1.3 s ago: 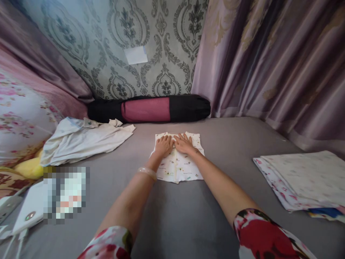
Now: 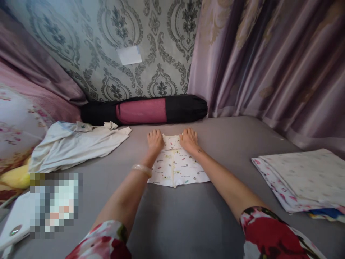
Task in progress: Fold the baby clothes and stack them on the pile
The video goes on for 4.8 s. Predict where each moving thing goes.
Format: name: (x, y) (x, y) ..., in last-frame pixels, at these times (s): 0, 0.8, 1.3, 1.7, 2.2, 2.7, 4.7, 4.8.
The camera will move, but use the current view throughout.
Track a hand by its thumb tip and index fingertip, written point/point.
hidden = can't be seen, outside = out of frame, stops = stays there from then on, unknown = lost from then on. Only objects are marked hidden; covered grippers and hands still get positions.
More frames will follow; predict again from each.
left hand: (162, 136)/(160, 134) (152, 144)/(152, 146) unknown
right hand: (180, 135)/(183, 131) (176, 141)/(180, 133) (162, 152)/(163, 144) (160, 153)/(163, 144) (180, 139)/(180, 137) (178, 140)/(183, 134) (203, 169)/(201, 162) (204, 173)/(200, 163)

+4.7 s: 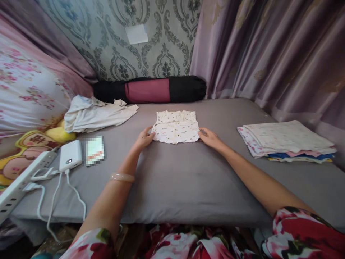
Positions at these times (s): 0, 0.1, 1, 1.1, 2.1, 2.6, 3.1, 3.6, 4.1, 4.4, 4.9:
white patterned baby shirt: (176, 127) (176, 127) (177, 121) (177, 119) (178, 118) (177, 117) (179, 131) stops
right hand: (198, 133)/(198, 130) (199, 136)/(196, 131) (197, 127)/(192, 125) (196, 123)/(192, 120) (199, 112)/(198, 116) (193, 117)/(196, 118) (198, 130)/(200, 134) (178, 135)/(177, 128) (179, 134)/(177, 127) (184, 134)/(182, 127) (192, 133)/(192, 125)

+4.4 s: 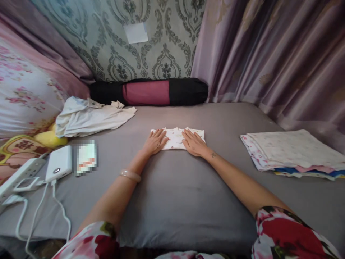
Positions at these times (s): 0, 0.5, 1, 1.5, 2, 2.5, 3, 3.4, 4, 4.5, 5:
left hand: (167, 139)/(167, 132) (163, 139)/(162, 132) (167, 138)/(162, 133) (167, 138)/(162, 133) (175, 142)/(173, 134) (161, 139)/(162, 135) (153, 138)/(156, 132) (146, 138)/(148, 131) (144, 134)/(146, 130) (165, 139)/(167, 133) (169, 139)/(168, 134)
right hand: (183, 141)/(182, 133) (192, 140)/(192, 131) (188, 138)/(192, 131) (188, 139)/(192, 132) (179, 139)/(180, 132) (170, 139)/(173, 131) (163, 138)/(165, 130) (161, 139)/(163, 131) (150, 140)/(151, 132) (171, 138)/(171, 131) (172, 138)/(171, 131)

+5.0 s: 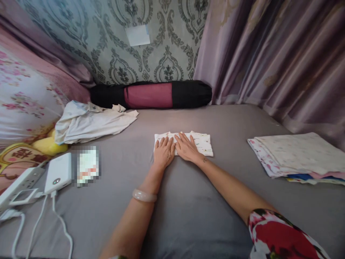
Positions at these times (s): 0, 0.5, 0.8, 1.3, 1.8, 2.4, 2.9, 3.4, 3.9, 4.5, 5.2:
white patterned baby shirt: (183, 145) (183, 145) (183, 145) (183, 145) (183, 145) (184, 142) (185, 133) (183, 145) stops
left hand: (174, 145)/(173, 138) (177, 147)/(173, 138) (177, 147)/(173, 139) (174, 142)/(171, 135) (165, 137)/(165, 134) (165, 134)/(163, 132) (159, 133)/(164, 129) (157, 154)/(167, 150) (181, 141)/(180, 134) (183, 150)/(181, 138) (179, 144)/(179, 136)
right hand: (177, 143)/(175, 136) (187, 143)/(186, 135) (188, 142)/(187, 135) (197, 144)/(197, 136) (201, 137)/(199, 133) (203, 135)/(202, 133) (211, 133)/(203, 132) (213, 154)/(203, 154) (186, 140)/(183, 134) (186, 145)/(182, 136) (181, 144)/(181, 136)

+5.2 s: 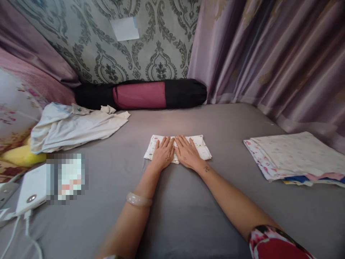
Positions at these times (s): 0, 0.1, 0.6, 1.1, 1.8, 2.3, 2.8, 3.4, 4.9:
left hand: (174, 148)/(173, 139) (174, 147)/(173, 139) (172, 146)/(169, 138) (167, 144)/(163, 137) (166, 144)/(160, 137) (161, 145)/(160, 140) (158, 145)/(159, 140) (155, 145)/(157, 140) (142, 145)/(145, 138)
right hand: (176, 148)/(175, 138) (176, 148)/(175, 138) (179, 146)/(180, 138) (183, 144)/(185, 137) (190, 142)/(196, 135) (188, 143)/(190, 136) (184, 142)/(187, 135) (176, 145)/(178, 137) (155, 145)/(159, 136)

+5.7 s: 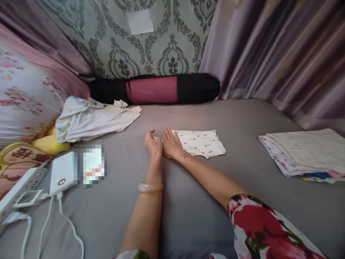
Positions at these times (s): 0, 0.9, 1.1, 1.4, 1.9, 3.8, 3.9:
left hand: (152, 138)/(154, 131) (179, 140)/(180, 133) (180, 140)/(179, 133) (181, 139)/(180, 133) (184, 141)/(183, 134) (169, 139)/(165, 141) (167, 137)/(164, 139)
right hand: (161, 140)/(163, 131) (183, 141)/(181, 133) (183, 141)/(180, 133) (188, 138)/(188, 130) (193, 140)/(194, 132) (212, 138)/(213, 140) (212, 141)/(212, 142)

